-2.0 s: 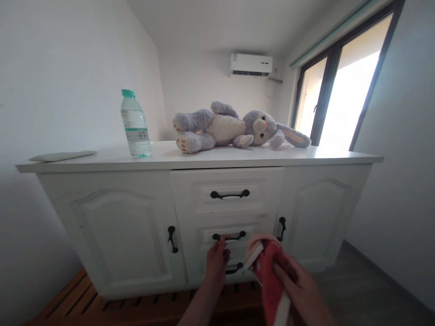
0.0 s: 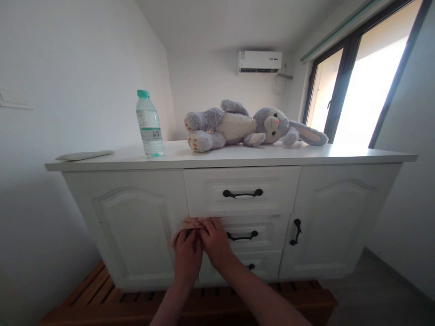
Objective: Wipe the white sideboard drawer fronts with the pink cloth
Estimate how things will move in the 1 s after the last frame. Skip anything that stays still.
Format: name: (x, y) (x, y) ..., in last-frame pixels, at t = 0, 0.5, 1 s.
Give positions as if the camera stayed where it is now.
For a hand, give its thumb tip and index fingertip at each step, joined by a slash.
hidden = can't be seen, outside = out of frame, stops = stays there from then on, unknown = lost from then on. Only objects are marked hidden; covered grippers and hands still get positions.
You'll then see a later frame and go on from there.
pink cloth: (186, 229) (229, 237) (251, 245)
left hand: (198, 238)/(201, 231) (245, 242)/(248, 226) (255, 265)/(260, 245)
right hand: (199, 239)/(197, 231) (248, 237)/(241, 230) (264, 253)/(253, 243)

